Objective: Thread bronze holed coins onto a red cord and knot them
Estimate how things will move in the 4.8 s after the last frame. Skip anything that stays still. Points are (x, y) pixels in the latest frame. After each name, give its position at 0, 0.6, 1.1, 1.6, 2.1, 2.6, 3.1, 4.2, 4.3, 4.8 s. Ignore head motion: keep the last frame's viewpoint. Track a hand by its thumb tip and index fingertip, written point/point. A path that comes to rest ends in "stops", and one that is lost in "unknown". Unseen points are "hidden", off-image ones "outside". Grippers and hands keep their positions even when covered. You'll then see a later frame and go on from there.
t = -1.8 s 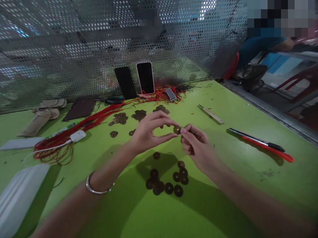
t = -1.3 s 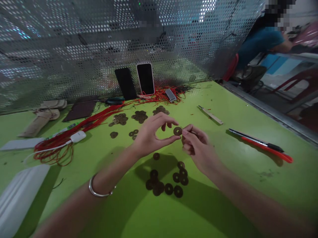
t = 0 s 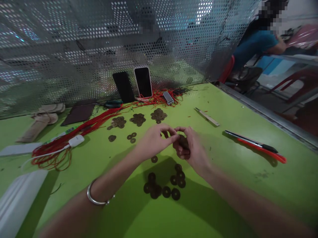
handful of bronze coins: (183, 142) (186, 142) hidden hidden hidden hidden hidden hidden hidden (191, 141)
bronze holed coin: (177, 136) (178, 131) (171, 123) hidden hidden hidden hidden hidden hidden hidden
bronze holed coin: hidden hidden (184, 128) (186, 125) (183, 127) (182, 128) (182, 129) (188, 126) (188, 125) (165, 115)
left hand: (180, 136)/(177, 138) (177, 128)/(174, 131) (169, 121)/(166, 125) (160, 111)/(157, 112) (181, 127)/(177, 129) (181, 127)/(178, 128) (181, 126)/(178, 130) (186, 133)/(186, 122) (185, 129)/(187, 121) (164, 115)/(166, 113)
right hand: (186, 127)/(174, 135) (181, 130)/(183, 134) (186, 126)/(188, 132) (191, 123)/(191, 131) (187, 127)/(188, 133) (184, 130)/(185, 136) (184, 132)/(184, 136) (192, 126)/(190, 133) (191, 127)/(190, 134) (186, 132)/(181, 130)

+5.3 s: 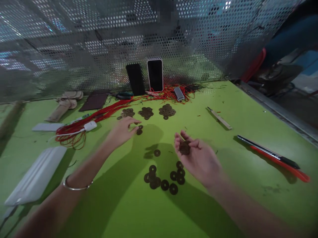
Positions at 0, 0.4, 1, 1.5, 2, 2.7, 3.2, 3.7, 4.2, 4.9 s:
handful of bronze coins: (185, 147) (176, 158) (170, 169) (169, 168) hidden hidden hidden hidden (177, 159) (179, 154)
bronze holed coin: hidden hidden hidden (155, 162) (145, 147) (136, 133) stops
bronze holed coin: hidden hidden hidden hidden (164, 171) (166, 163) (160, 165) (161, 163) (163, 114) hidden
left hand: (139, 127)/(141, 124) (175, 168)/(172, 154) (168, 174)/(170, 169) (156, 166)/(155, 162) (151, 157)/(148, 143) (145, 149)/(144, 138) (159, 170)/(157, 159) (157, 168)/(158, 161) (163, 116)/(163, 114) (176, 160)/(175, 149)
right hand: (188, 143)/(183, 133) (184, 141)/(170, 137) (172, 155)/(160, 153) (169, 157)/(165, 157) (164, 166)/(165, 176) (168, 158)/(169, 167) (165, 162)/(164, 170) (162, 167)/(165, 178) (184, 142)/(170, 142) (191, 137)/(173, 132)

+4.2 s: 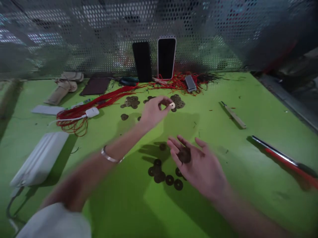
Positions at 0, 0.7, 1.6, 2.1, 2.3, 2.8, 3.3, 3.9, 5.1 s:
handful of bronze coins: (184, 155) (188, 150) (186, 156) (185, 157) (184, 154) (189, 152) (192, 153) (196, 149) (197, 145)
left hand: (172, 107)/(172, 105) (185, 157)/(184, 146) (183, 156)/(179, 155) (182, 159)/(178, 154) (184, 158)/(179, 157) (178, 92)/(176, 94) (179, 135)/(182, 132) (188, 118)/(184, 117) (173, 98)/(178, 98)
right hand: (193, 138)/(177, 136) (204, 134)/(183, 127) (192, 144)/(178, 132) (190, 144)/(175, 134) (189, 143)/(174, 134) (199, 137)/(182, 127) (206, 137)/(185, 126) (209, 135)/(189, 125) (210, 132)/(195, 122)

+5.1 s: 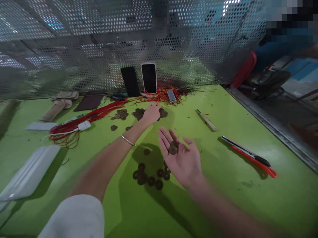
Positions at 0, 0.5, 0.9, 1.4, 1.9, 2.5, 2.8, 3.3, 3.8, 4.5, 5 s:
handful of bronze coins: (173, 148) (169, 152) (158, 164) (155, 160) (153, 157) (163, 141) (157, 146) (155, 151) (154, 152) (157, 152) (157, 155)
left hand: (158, 110)/(163, 110) (166, 155)/(164, 146) (161, 169)/(160, 158) (149, 155)/(151, 155) (150, 159)/(150, 155) (161, 115)/(161, 113) (155, 151)/(155, 148) (149, 152)/(149, 153) (149, 152)/(152, 155) stops
right hand: (182, 136)/(171, 129) (181, 137)/(166, 131) (164, 150)/(150, 146) (150, 161)/(150, 154) (153, 160)/(156, 158) (162, 142)/(164, 141) (157, 148)/(161, 148) (156, 150)/(155, 146) (154, 155)/(154, 147) (155, 152)/(156, 145) (156, 155)/(157, 149)

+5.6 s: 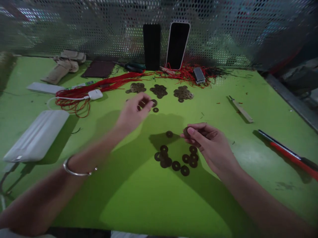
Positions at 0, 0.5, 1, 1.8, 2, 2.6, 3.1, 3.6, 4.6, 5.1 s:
handful of bronze coins: (188, 132) (188, 131) (188, 132) (187, 132) (185, 132) (180, 142) (177, 144) (178, 147) (174, 150) (179, 141)
bronze holed coin: (154, 103) (130, 102) (129, 102) (133, 104) stops
bronze holed coin: hidden hidden hidden hidden hidden hidden hidden hidden (165, 151) (165, 131)
left hand: (151, 107)/(152, 107) (130, 106)/(130, 105) (129, 111)/(134, 104) (129, 112)/(130, 105) (130, 112)/(133, 103) (181, 154)/(179, 142) (170, 147)/(176, 141) (174, 154)/(174, 142) (176, 156)/(169, 148) (169, 136)/(164, 126)
right hand: (189, 131)/(189, 128) (191, 131)/(192, 130) (190, 131)/(191, 132) (189, 131)/(190, 131) (188, 132)/(189, 131) (181, 142)/(183, 142) (179, 145)/(182, 146) (179, 144)/(180, 146) (176, 154)/(179, 148) (181, 141)/(181, 140)

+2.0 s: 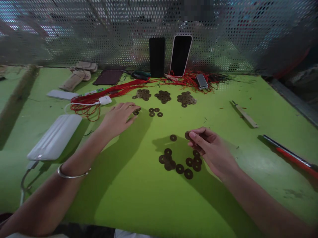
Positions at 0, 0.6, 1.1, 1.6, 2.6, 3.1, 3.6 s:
handful of bronze coins: (189, 136) (184, 145) (180, 146) (181, 150) (178, 152) (182, 144) (191, 132)
bronze holed coin: hidden hidden hidden hidden (170, 153) (169, 134) (161, 95)
left hand: (136, 116)/(139, 108) (185, 156)/(183, 145) (174, 149)/(180, 143) (178, 156)/(177, 145) (180, 158)/(173, 150) (173, 139)/(168, 130) (169, 97)/(165, 94)
right hand: (191, 135)/(192, 135) (185, 145)/(187, 145) (183, 147)/(185, 148) (182, 147)/(184, 149) (180, 156)/(182, 150) (184, 144)/(185, 143) (195, 133)/(194, 132)

